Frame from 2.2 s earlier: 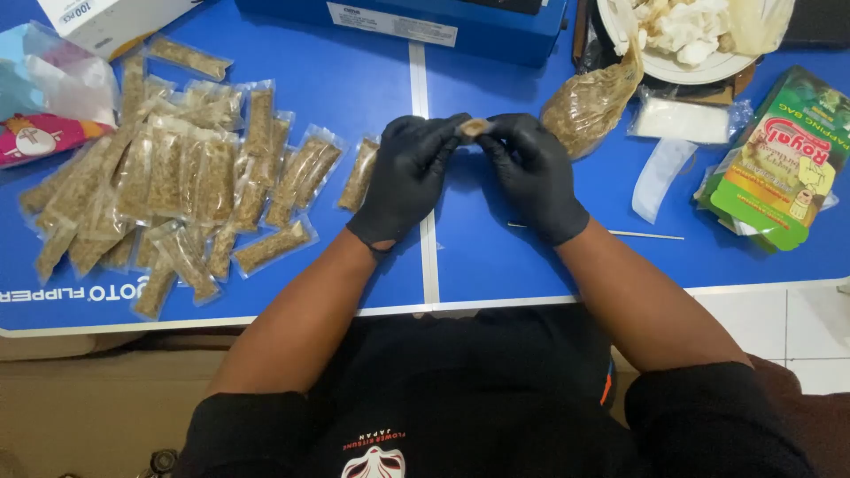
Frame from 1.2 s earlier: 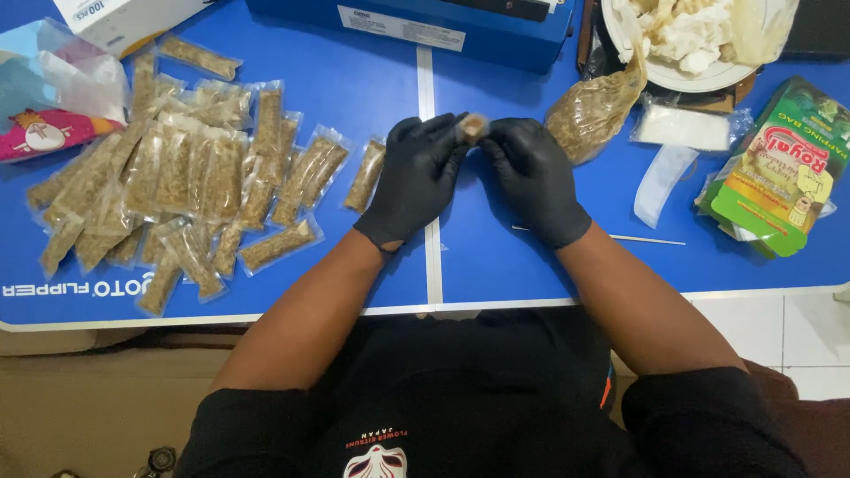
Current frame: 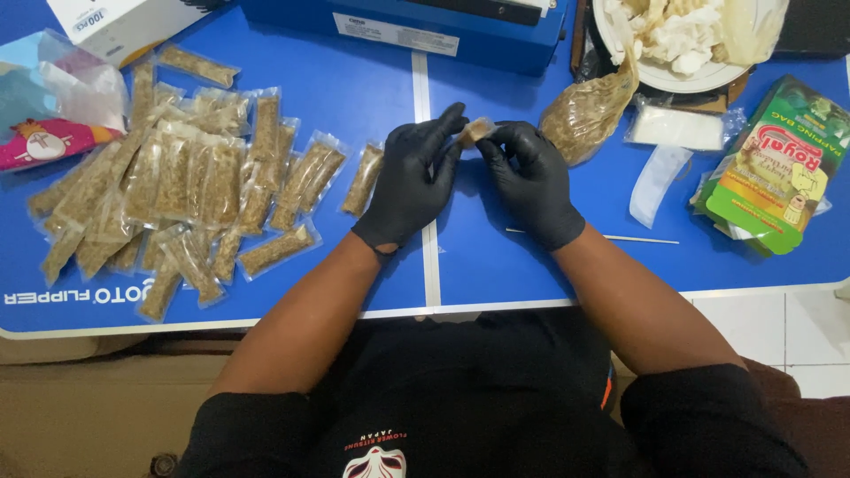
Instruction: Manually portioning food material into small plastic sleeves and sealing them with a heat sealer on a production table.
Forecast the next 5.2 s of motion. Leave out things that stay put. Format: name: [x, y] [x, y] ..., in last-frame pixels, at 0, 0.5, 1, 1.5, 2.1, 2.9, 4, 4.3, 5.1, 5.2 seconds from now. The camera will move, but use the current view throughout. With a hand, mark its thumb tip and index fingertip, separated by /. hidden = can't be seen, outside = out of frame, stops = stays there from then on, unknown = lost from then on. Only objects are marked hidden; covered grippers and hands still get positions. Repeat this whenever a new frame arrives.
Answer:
small clear plastic sleeve of brown filling: [475, 131] [467, 138] [483, 152] [481, 176] [491, 198] [488, 169] [482, 172] [482, 170] [481, 180] [480, 182]
left hand: [455, 149]/[461, 106] [480, 171]/[470, 107] [486, 186]/[491, 163] [490, 199]/[494, 178] [480, 219]/[504, 186] [484, 207]/[496, 185] [485, 202]/[496, 184] [485, 201]/[495, 184] [493, 201]/[495, 196] [496, 200]/[496, 195]
right hand: [485, 138]/[487, 141] [490, 133]/[489, 132] [481, 146]/[496, 121] [481, 143]/[484, 134] [494, 151]/[490, 136] [514, 141]/[500, 127] [503, 151]/[480, 132] [503, 150]/[482, 142] [483, 143]/[479, 143] [481, 147]/[479, 145]

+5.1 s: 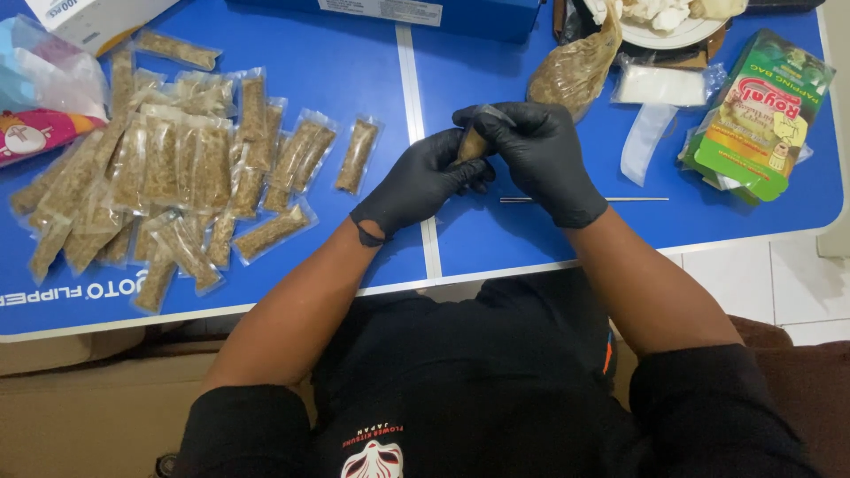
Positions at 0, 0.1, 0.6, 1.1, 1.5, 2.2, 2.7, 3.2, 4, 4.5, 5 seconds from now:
left hand: [487, 160]/[489, 157] [491, 159]/[490, 155] [483, 163]/[488, 161] [480, 171]/[488, 159] [476, 157]/[490, 138] [487, 160]/[488, 140] [488, 149]/[491, 134] [452, 124]/[461, 118] [459, 123]/[467, 122] [459, 120]/[465, 120] [466, 124]/[472, 125]
right hand: [474, 100]/[470, 103] [472, 106]/[470, 105] [469, 112]/[464, 106] [477, 146]/[466, 111] [510, 111]/[504, 98] [499, 115]/[494, 115] [492, 114]/[490, 111] [488, 111]/[484, 109] [481, 130]/[482, 127] [482, 126]/[484, 120] [485, 128]/[484, 129]

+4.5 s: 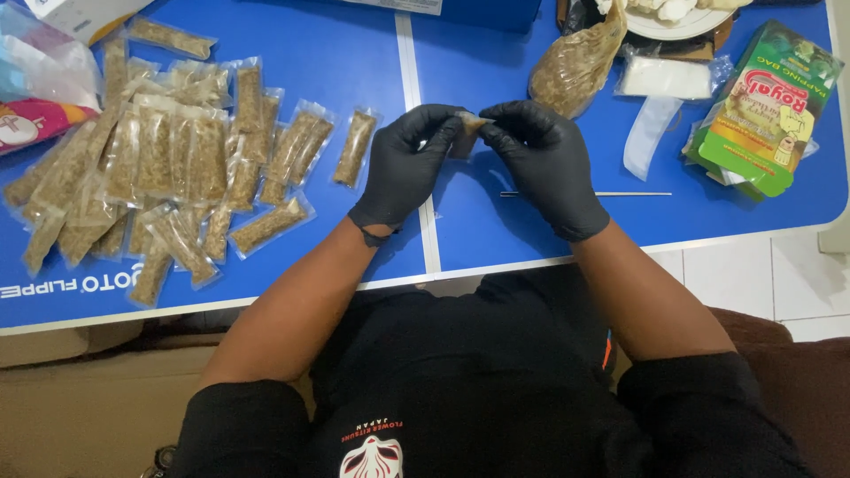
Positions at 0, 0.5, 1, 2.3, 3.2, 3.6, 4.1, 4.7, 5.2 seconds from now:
small clear plastic sleeve of brown filling: [465, 134] [466, 140] [466, 139] [463, 135] [453, 126] stops
piping bag of brown filling: [575, 70] [575, 70] [575, 70] [575, 70] [575, 70] [565, 80] [540, 108] [535, 114] [537, 120]
left hand: [460, 112]/[466, 112] [466, 116]/[473, 117] [462, 112]/[467, 110] [486, 155]/[478, 115] [473, 144]/[466, 135] stops
right hand: [483, 119]/[485, 112] [486, 121]/[485, 121] [485, 119]/[487, 122] [476, 117]/[479, 118] [607, 41]/outside [591, 38]/[581, 31] [553, 62]/[548, 75] [537, 68]/[538, 68] [540, 71]/[536, 52]

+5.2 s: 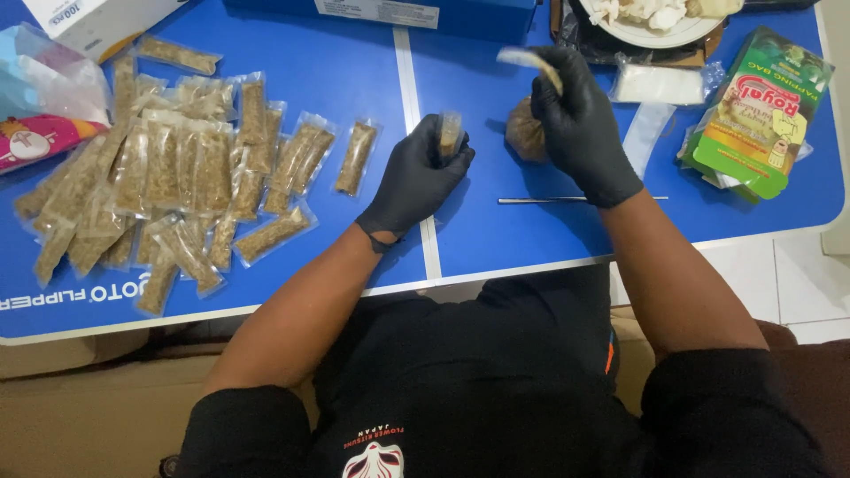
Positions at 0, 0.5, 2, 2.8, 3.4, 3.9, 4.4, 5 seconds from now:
small clear plastic sleeve of brown filling: [449, 135] [450, 136] [460, 137] [463, 143] [468, 145] [470, 143] [477, 154] [478, 151]
piping bag of brown filling: [530, 126] [532, 133] [528, 142] [517, 148] [513, 152] [510, 147] [514, 147] [520, 142]
left hand: [470, 151]/[463, 143] [470, 151]/[462, 146] [463, 150]/[454, 140] [455, 159]/[451, 146] [460, 161]/[455, 146] [478, 158]/[459, 145] [492, 159]/[491, 146] [489, 153]/[492, 150]
right hand: [534, 80]/[529, 61] [549, 111]/[536, 56] [534, 132]/[525, 117] [506, 154]/[499, 127] [500, 149]/[500, 132] [497, 152]/[495, 124] [499, 154]/[499, 143] [503, 151]/[482, 125]

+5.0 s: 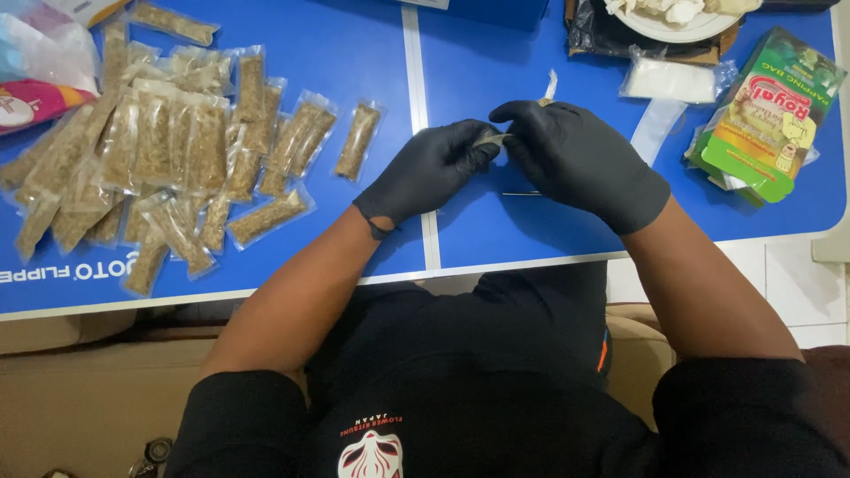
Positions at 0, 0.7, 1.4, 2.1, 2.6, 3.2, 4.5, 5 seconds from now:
small clear plastic sleeve of brown filling: [486, 141] [458, 148] [459, 124] [487, 120] [488, 157] [499, 144] [473, 25] outside
piping bag of brown filling: [531, 133] [568, 113] [578, 90] stops
blue heat sealer with hinged arm: [428, 7] [428, 7] [428, 7] [428, 7] [428, 7] [428, 7] [428, 7] outside
left hand: [499, 143]/[501, 140] [473, 119]/[486, 121] [477, 94]/[478, 88] [497, 142]/[498, 134] [502, 163]/[506, 158] [504, 170]/[509, 157] [475, 62]/[482, 53] outside
right hand: [512, 142]/[492, 114] [641, 33]/[642, 13] [498, 116]/[510, 99] [510, 101]/[512, 68] [491, 105]/[488, 93] [515, 103]/[501, 94] outside unknown

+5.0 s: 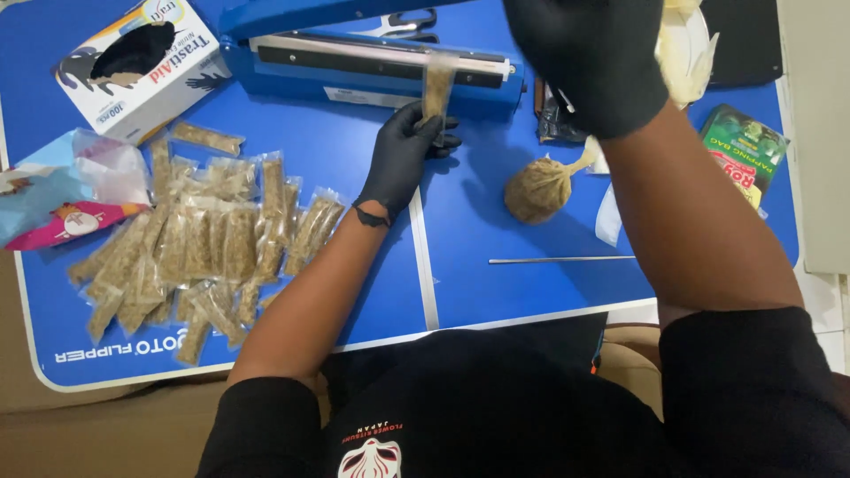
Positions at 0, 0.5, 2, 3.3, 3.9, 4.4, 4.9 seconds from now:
left hand: [441, 116]/[443, 104] [439, 103]/[447, 100] [417, 114]/[437, 108] [404, 108]/[435, 109] [415, 113]/[436, 107] [435, 106]/[449, 103] [441, 121]/[449, 122]

